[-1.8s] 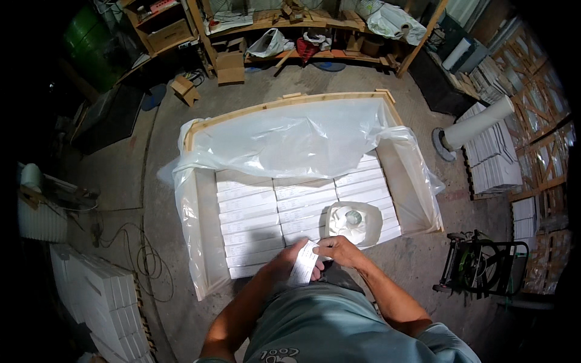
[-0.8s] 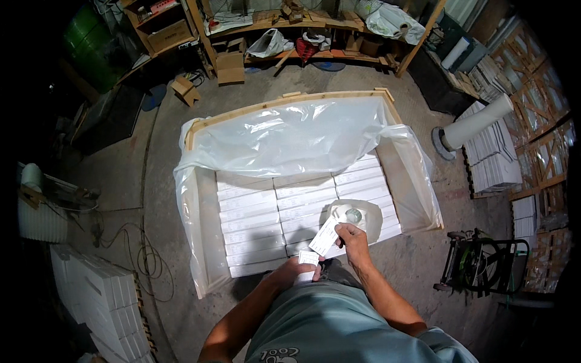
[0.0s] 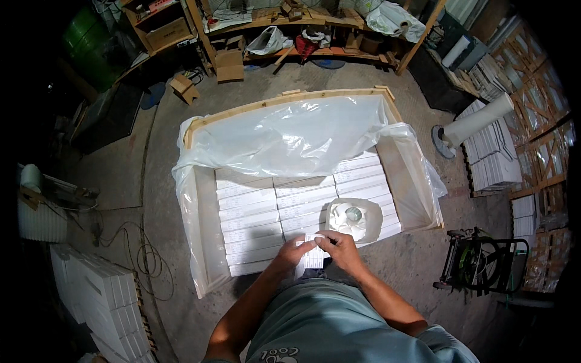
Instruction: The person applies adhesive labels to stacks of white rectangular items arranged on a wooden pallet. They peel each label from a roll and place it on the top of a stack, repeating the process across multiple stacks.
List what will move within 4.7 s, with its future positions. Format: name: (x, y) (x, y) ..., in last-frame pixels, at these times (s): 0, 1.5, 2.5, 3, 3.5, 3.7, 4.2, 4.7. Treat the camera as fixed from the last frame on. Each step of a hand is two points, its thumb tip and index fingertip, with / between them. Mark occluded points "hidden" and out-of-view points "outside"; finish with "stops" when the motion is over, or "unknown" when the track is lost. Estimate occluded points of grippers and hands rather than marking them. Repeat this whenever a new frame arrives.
white adhesive label: (313, 252) (310, 253) (338, 239) (372, 226) (379, 221) (356, 229) (308, 240) (298, 224)
left hand: (313, 243)/(319, 240) (314, 244)/(311, 244) (324, 246)/(321, 242) (344, 239)/(339, 239) (348, 237)/(339, 246) (337, 252)/(330, 260) (298, 261)/(295, 265) (292, 238)/(288, 240)
right hand: (321, 239)/(318, 238) (320, 245)/(320, 246) (336, 243)/(334, 245) (360, 243)/(357, 247) (369, 244)/(371, 245) (352, 247)/(354, 248) (319, 258)/(318, 261) (310, 241)/(311, 245)

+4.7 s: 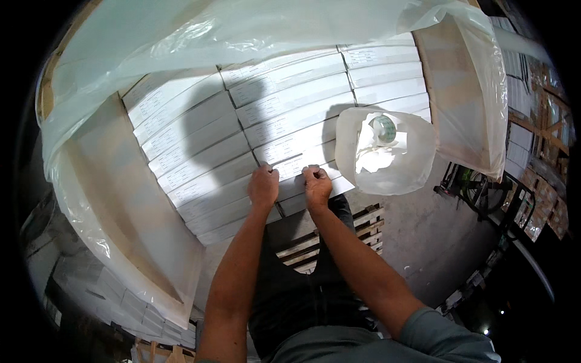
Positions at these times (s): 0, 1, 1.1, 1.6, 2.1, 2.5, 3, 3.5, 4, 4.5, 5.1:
stack of white labels: hidden hidden (275, 235) (311, 297) (350, 296) (351, 304) (337, 320) hidden hidden hidden hidden
white adhesive label: hidden hidden hidden hidden hidden hidden (380, 277) (359, 310) (356, 305) (355, 298) (386, 271)
left hand: (275, 171)/(269, 172) (269, 188)/(268, 194) (275, 207)/(285, 216) (315, 253)/(343, 268) (359, 260)/(380, 290) (363, 280)/(388, 291) (358, 287)/(378, 282) (376, 303)/(373, 277) (377, 305)/(372, 284) (366, 292)/(360, 271) (389, 275)/(382, 250)
right hand: (305, 169)/(307, 173) (304, 192)/(305, 192) (296, 217)/(298, 211) (327, 282)/(329, 274) (374, 276)/(366, 271) (392, 279)/(376, 271) (423, 257)/(405, 252) (413, 291)/(390, 286) (387, 292)/(380, 282) (399, 286)/(393, 269) (408, 252)/(401, 249)

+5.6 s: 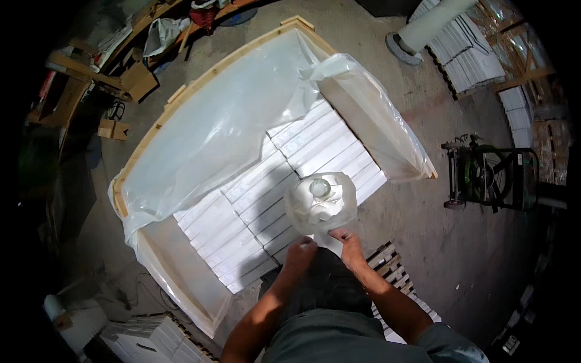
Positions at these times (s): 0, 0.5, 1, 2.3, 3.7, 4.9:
white adhesive label: (330, 243) (344, 226) (304, 260) (284, 244) (270, 261) hidden
left hand: (314, 245)/(313, 244) (311, 220)/(306, 224) (298, 267)/(297, 268) (275, 246)/(269, 249) (266, 264)/(287, 273) (274, 274)/(281, 271)
right hand: (333, 233)/(328, 235) (352, 220)/(352, 222) (313, 251)/(314, 253) (293, 241)/(298, 241) (281, 278)/(282, 276) (285, 274)/(287, 275)

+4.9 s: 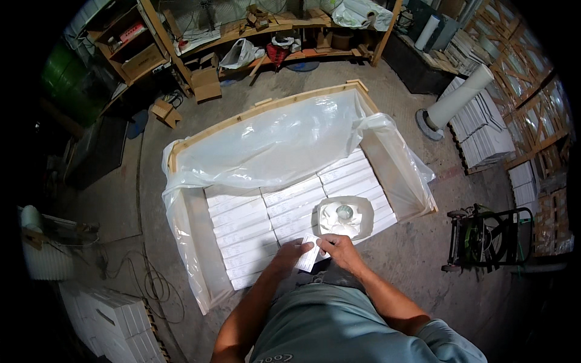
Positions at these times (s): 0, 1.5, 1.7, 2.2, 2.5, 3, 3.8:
right hand: (320, 242)/(319, 248) (318, 244)/(317, 247) (316, 246)/(319, 244) (324, 244)/(319, 247) (320, 244)/(322, 240) (322, 247)/(322, 248) (327, 241)/(330, 236)

